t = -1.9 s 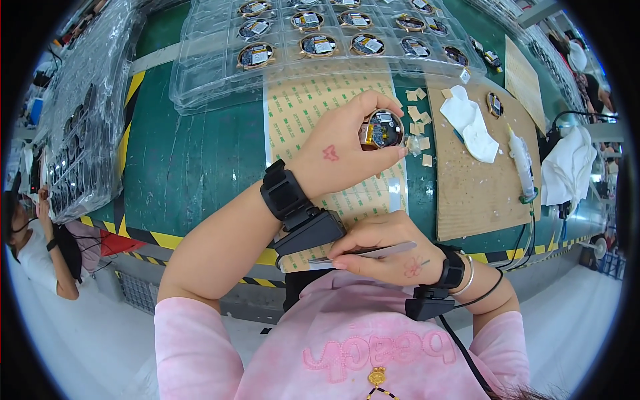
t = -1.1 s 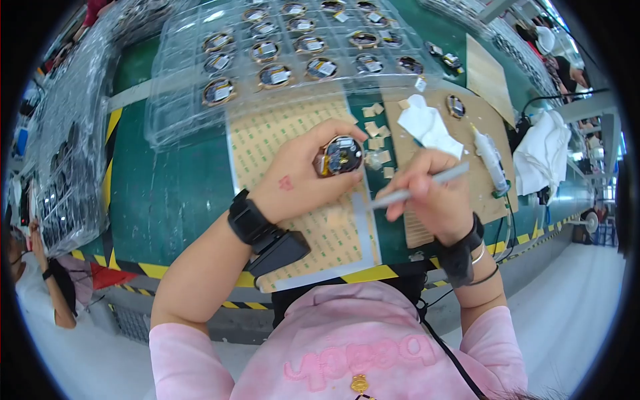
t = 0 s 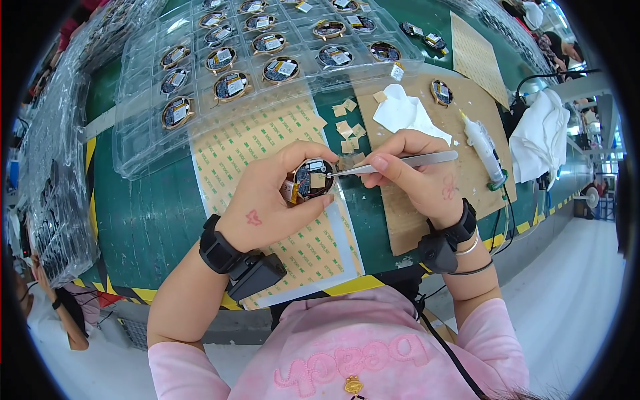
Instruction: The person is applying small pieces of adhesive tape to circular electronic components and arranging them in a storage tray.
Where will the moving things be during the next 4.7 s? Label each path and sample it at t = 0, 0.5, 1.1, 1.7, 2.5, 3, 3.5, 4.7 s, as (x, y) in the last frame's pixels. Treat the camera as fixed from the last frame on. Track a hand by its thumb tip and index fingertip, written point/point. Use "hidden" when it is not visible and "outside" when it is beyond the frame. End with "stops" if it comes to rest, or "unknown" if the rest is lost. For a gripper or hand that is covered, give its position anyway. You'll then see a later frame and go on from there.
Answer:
metal tweezers: (398, 164) (381, 203) (395, 186) (391, 181) (410, 162) (454, 171) (356, 213) (376, 172)
round gold-rimmed watch assembly: (312, 178) (305, 175) (303, 169) (305, 171) (301, 162) (307, 163) (314, 142) (312, 143)
small tan adhesive tape square: (317, 180) (312, 175) (310, 169) (312, 171) (351, 157) hidden hidden hidden
left hand: (324, 200)/(331, 162) (312, 188)/(320, 158) (313, 181)/(316, 152) (316, 189)/(314, 145) (310, 181)/(306, 137) (317, 187)/(313, 133) (297, 203)/(307, 109) (296, 160)/(303, 109)
right hand: (374, 157)/(371, 163) (355, 201)/(362, 189) (376, 188)/(367, 176) (366, 180)/(360, 168) (391, 155)/(388, 158) (431, 153)/(417, 147) (329, 193)/(324, 179) (338, 170)/(342, 162)

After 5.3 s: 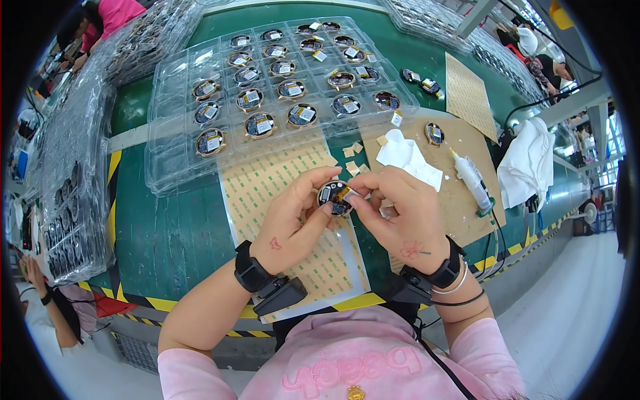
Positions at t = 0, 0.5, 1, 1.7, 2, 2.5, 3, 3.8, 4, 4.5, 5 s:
metal tweezers: (385, 205) (379, 206) (387, 207) (383, 207) (381, 206) (373, 210) (376, 212) (379, 188) (384, 180) (376, 184) (375, 195)
round gold-rimmed watch assembly: (335, 198) (333, 201) (333, 203) (334, 198) (334, 195) (329, 191) (329, 194) (332, 198) (334, 191) (332, 198) (340, 211)
left hand: (324, 208)/(336, 171) (326, 204)/(331, 177) (326, 205)/(330, 181) (326, 205)/(329, 174) (326, 205)/(329, 173) (323, 201)/(323, 168) (323, 203)/(325, 170) (325, 202)/(335, 166) (334, 208)/(338, 165) (338, 219)/(346, 173) (338, 231)/(351, 183)
right hand: (358, 201)/(359, 187) (354, 203)/(355, 190) (353, 203)/(353, 192) (351, 203)/(353, 194) (349, 202)/(350, 192) (351, 196)/(342, 181) (348, 197)/(339, 185) (348, 200)/(349, 187) (344, 196)/(347, 186) (344, 202)/(344, 191) (341, 213)/(341, 202)

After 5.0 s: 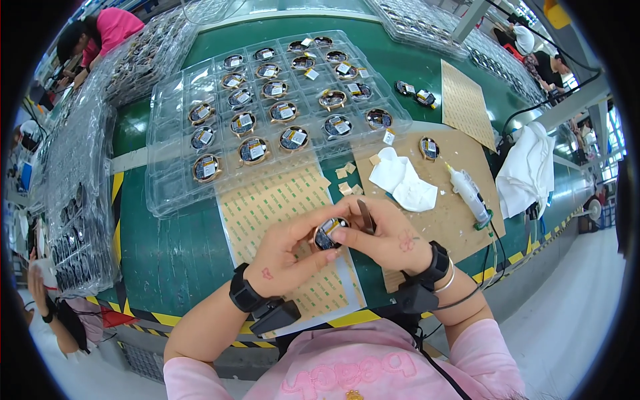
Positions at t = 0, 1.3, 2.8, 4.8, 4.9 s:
metal tweezers: (366, 217) hidden hidden (387, 225) (387, 225)
round gold-rimmed watch assembly: (331, 234) (316, 79) stops
round gold-rimmed watch assembly: (332, 100) (332, 100) (332, 107) (319, 237) (319, 237)
left hand: (330, 253)/(342, 207) (334, 239)/(339, 211) (322, 223)/(312, 181) (331, 257)/(328, 215) (332, 258)/(329, 215)
right hand: (332, 236)/(333, 225) (342, 95)/(354, 93) (337, 100)/(342, 97) (363, 237)/(360, 228) (363, 236)/(361, 227)

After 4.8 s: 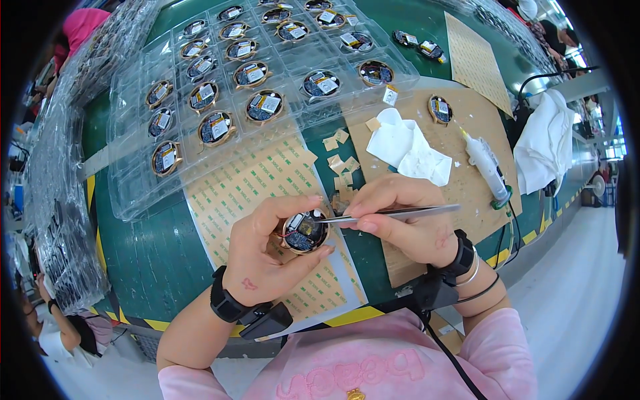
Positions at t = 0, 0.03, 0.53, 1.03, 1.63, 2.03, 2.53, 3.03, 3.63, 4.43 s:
metal tweezers: (392, 213) (392, 212) (393, 228) (387, 216) (395, 216) (436, 224) (425, 242) (391, 261) (377, 270) (359, 269)
round gold-rimmed watch assembly: (304, 231) (305, 231) (305, 230) (307, 235) (313, 240) (307, 230) (310, 230) (305, 237) (303, 236) (294, 234)
left hand: (323, 251)/(315, 202) (324, 252)/(316, 202) (323, 250)/(313, 201) (326, 257)/(321, 209) (328, 260)/(329, 215) (326, 253)/(316, 198) (327, 252)/(321, 203) (327, 259)/(314, 206) (319, 252)/(309, 205) (316, 252)/(293, 203)
right hand: (361, 229)/(357, 217) (361, 228)/(358, 216) (364, 236)/(363, 225) (362, 232)/(362, 221) (369, 229)/(369, 225) (381, 227)/(380, 221) (349, 246)/(348, 233) (356, 257)/(361, 244) (338, 267)/(334, 255) (336, 268)/(331, 258)

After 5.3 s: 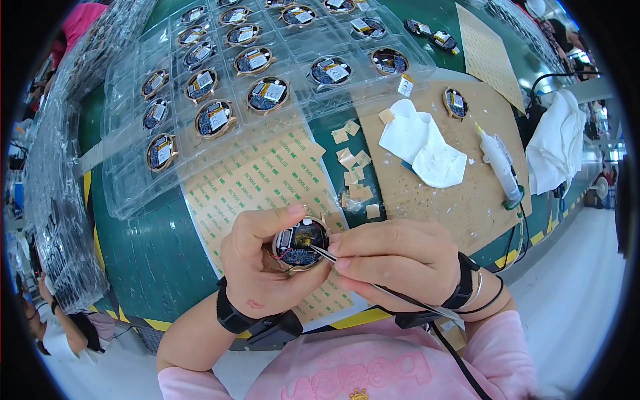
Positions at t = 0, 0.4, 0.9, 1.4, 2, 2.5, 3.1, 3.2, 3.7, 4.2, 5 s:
metal tweezers: (385, 286) (385, 285) (387, 281) (382, 282) (397, 273) (393, 272) (388, 280) (385, 284) (397, 273) (388, 286) (400, 273)
round gold-rimmed watch assembly: (300, 244) (301, 246) (304, 246) (303, 249) (309, 250) (314, 239) (314, 240) (314, 241) (319, 246) (315, 240) (318, 247)
left hand: (325, 255)/(294, 211) (327, 258)/(296, 214) (330, 260)/(299, 215) (329, 265)/(301, 214) (334, 267)/(308, 221) (338, 263)/(318, 200) (328, 256)/(308, 211) (327, 256)/(306, 211) (333, 259)/(318, 217) (330, 261)/(310, 213) (333, 264)/(313, 217)
right hand: (348, 272)/(346, 261) (350, 273)/(348, 263) (352, 271)/(348, 261) (355, 272)/(345, 268) (358, 276)/(360, 268) (350, 268)/(353, 253) (344, 269)/(350, 258) (343, 270)/(348, 260) (356, 268)/(358, 253) (360, 265)/(354, 258) (358, 271)/(361, 257)

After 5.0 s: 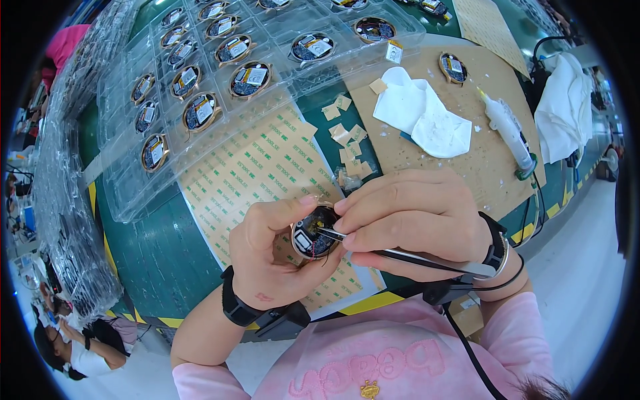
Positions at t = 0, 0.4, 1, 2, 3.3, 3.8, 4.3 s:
metal tweezers: (405, 254) (391, 267) (379, 272) (397, 264) (402, 268) (381, 276) (379, 276)
round gold-rimmed watch assembly: (317, 231) (312, 227) (304, 225) (312, 231) (315, 240) (307, 235) (306, 238)
left hand: (336, 248)/(307, 200) (334, 250)/(302, 197) (331, 249)/(291, 195) (334, 252)/(301, 201) (336, 261)/(311, 206) (330, 264)/(300, 201) (330, 267)/(298, 202)
right hand: (360, 255)/(360, 239) (361, 256)/(351, 244) (352, 257)/(339, 250) (355, 260)/(357, 241) (366, 261)/(363, 245) (355, 261)/(347, 259) (348, 266)/(345, 259)

